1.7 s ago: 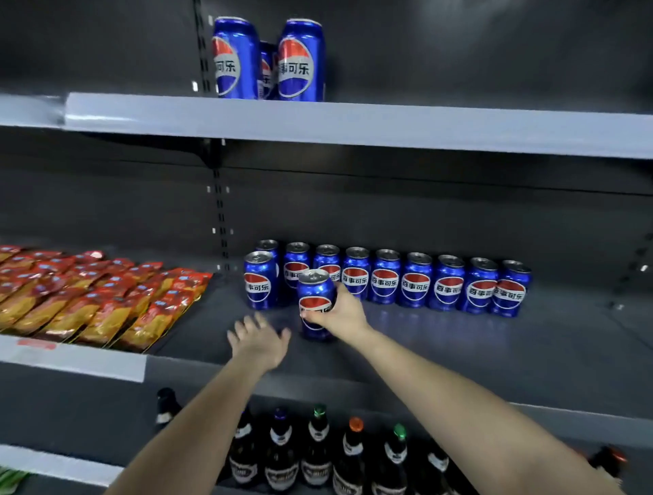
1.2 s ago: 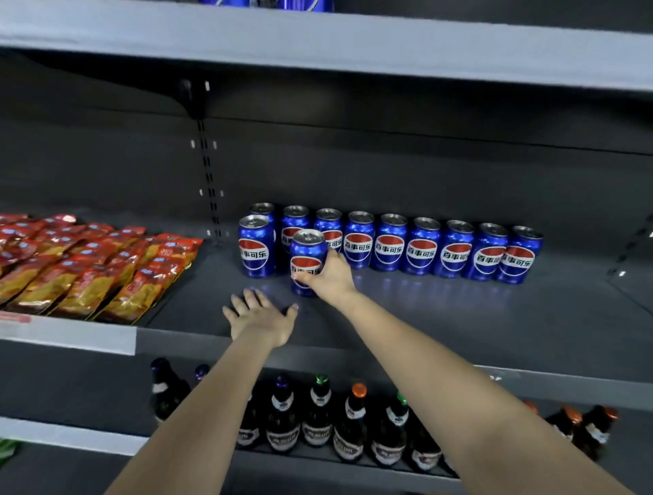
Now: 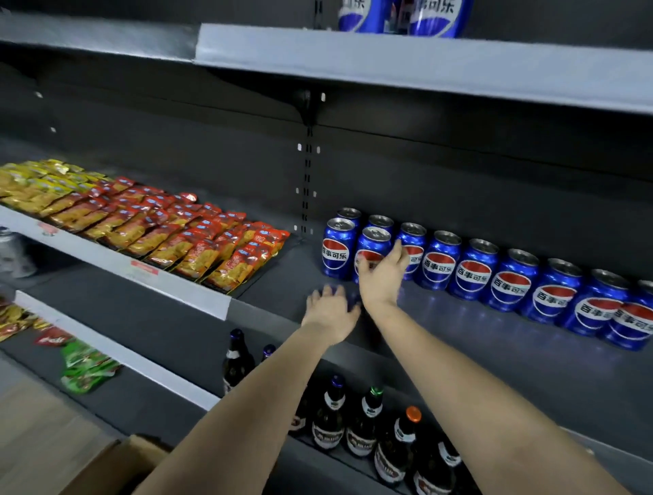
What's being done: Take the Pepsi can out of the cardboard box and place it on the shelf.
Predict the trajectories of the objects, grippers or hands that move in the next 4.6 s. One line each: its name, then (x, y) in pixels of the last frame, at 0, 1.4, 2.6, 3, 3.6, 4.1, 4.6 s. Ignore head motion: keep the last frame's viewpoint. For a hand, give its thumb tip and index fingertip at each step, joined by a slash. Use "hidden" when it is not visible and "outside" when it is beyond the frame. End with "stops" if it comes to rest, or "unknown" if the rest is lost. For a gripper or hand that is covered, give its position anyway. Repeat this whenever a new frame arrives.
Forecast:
blue Pepsi can: hidden outside outside outside (404, 287) (443, 290) (409, 271)
left hand: (356, 303)/(338, 289) outside outside unknown
right hand: (360, 256)/(394, 240) outside outside outside (376, 300)/(393, 286) (424, 302)/(444, 285) (389, 285)/(417, 270)

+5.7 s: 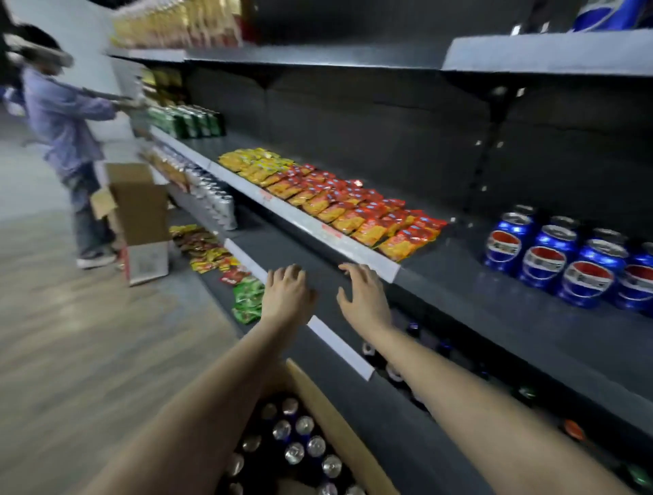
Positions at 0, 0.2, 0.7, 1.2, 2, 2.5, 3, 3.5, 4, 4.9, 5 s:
blue Pepsi can: (268, 413) (268, 413) (268, 413) (261, 415) (254, 358) (246, 276) (517, 244) outside (646, 290) (651, 297) (651, 297)
left hand: (314, 287)/(303, 284) (248, 322)/(239, 313) (228, 463)/(221, 455) (260, 453)/(246, 435) unknown
right hand: (340, 286)/(340, 266) (275, 320)/(272, 300) (286, 424)/(272, 416) outside/(284, 487) (252, 378)/(251, 367) (251, 289)/(262, 268) (489, 254)/(504, 239) (640, 307)/outside (620, 300)/outside (439, 269)/(436, 261) (383, 286)/(379, 281)

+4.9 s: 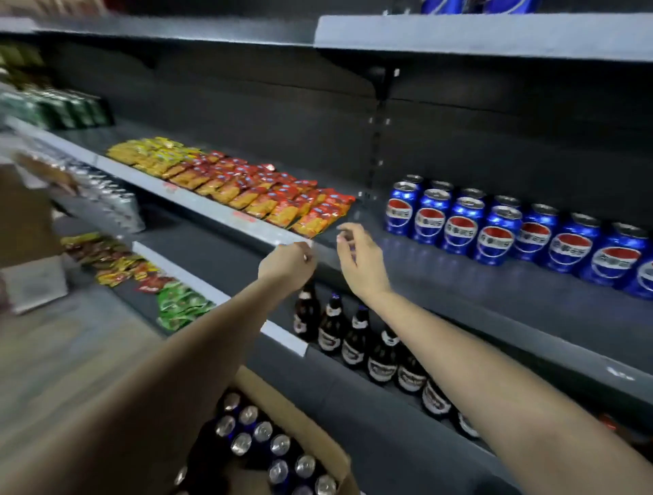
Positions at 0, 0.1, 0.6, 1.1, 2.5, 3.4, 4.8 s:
blue Pepsi can: outside outside outside outside (217, 454) (216, 304) (541, 245)
left hand: (309, 254)/(309, 257) (260, 278)/(261, 287) (189, 415)/(193, 420) outside (224, 460)/(206, 431) (250, 270)/(228, 269) (501, 281)/(479, 267)
right hand: (340, 237)/(338, 230) (291, 260)/(288, 256) (225, 389)/(223, 393) (271, 477)/(272, 493) (251, 417)/(241, 436) (204, 317)/(227, 280) (516, 261)/(546, 246)

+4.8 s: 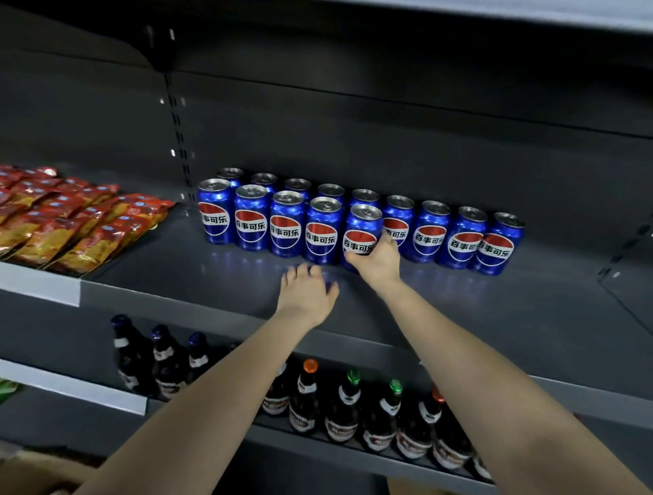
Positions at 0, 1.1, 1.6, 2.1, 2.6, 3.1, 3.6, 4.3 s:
left hand: (333, 281)/(315, 267) outside outside outside outside outside outside unknown
right hand: (346, 256)/(373, 233) outside outside outside outside outside outside unknown

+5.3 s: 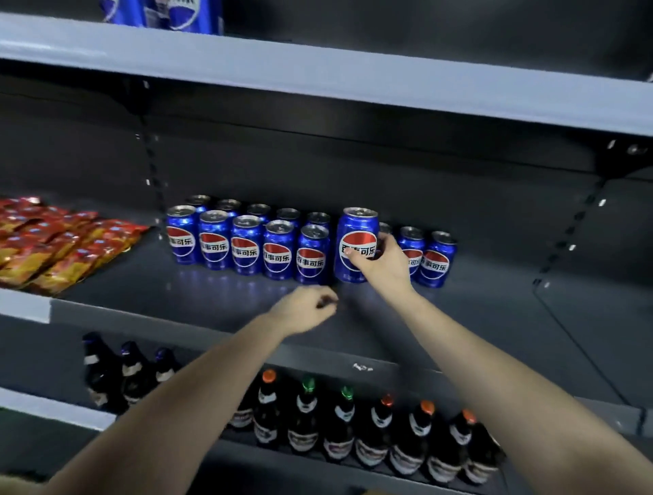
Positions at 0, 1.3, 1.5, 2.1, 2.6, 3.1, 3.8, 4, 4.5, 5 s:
blue Pepsi can: (357, 245) (344, 259) stops
blue Pepsi can: outside outside outside outside outside outside outside outside outside (113, 320)
left hand: (332, 305)/(336, 297) (288, 291)/(283, 277) (181, 311)/(168, 279) outside outside outside outside outside outside (85, 287)/(105, 274)
right hand: (347, 249)/(370, 235) (271, 229)/(286, 199) (157, 279)/(166, 248) outside outside outside outside outside outside (78, 335)/(124, 302)

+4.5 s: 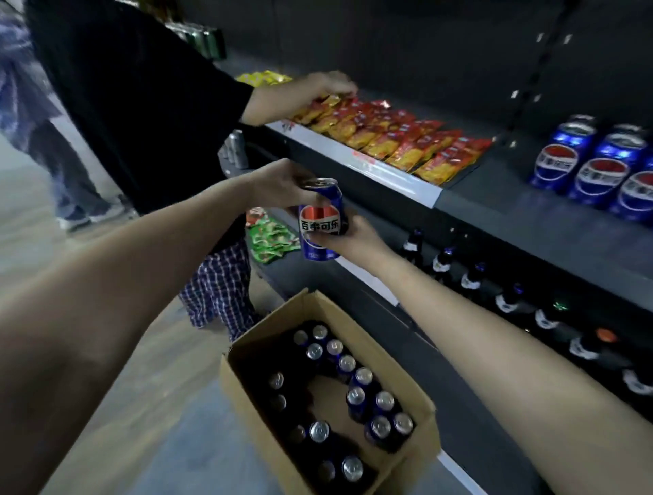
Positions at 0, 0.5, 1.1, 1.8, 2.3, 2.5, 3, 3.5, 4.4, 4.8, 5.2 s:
blue Pepsi can: (320, 219) (574, 226) outside outside outside outside hidden hidden hidden hidden hidden
blue Pepsi can: (356, 400) (356, 400) (356, 400) (356, 400) (356, 400) (356, 400) (356, 400) (359, 396) (336, 344) (359, 232) (418, 193)
left hand: (318, 201)/(308, 198) (577, 186)/(571, 179) outside outside (630, 234)/(603, 237) (485, 232)/(476, 207) (324, 351)/(312, 347) (367, 412)/(354, 387) (344, 341)/(327, 327) (351, 226)/(361, 203) (429, 179)/(431, 153)
right hand: (307, 237)/(317, 215) (545, 229)/(576, 211) outside outside outside (501, 220)/(505, 191) (350, 328)/(350, 314) (368, 399)/(366, 392) (364, 326)/(357, 315) (385, 247)/(356, 235) (414, 213)/(402, 189)

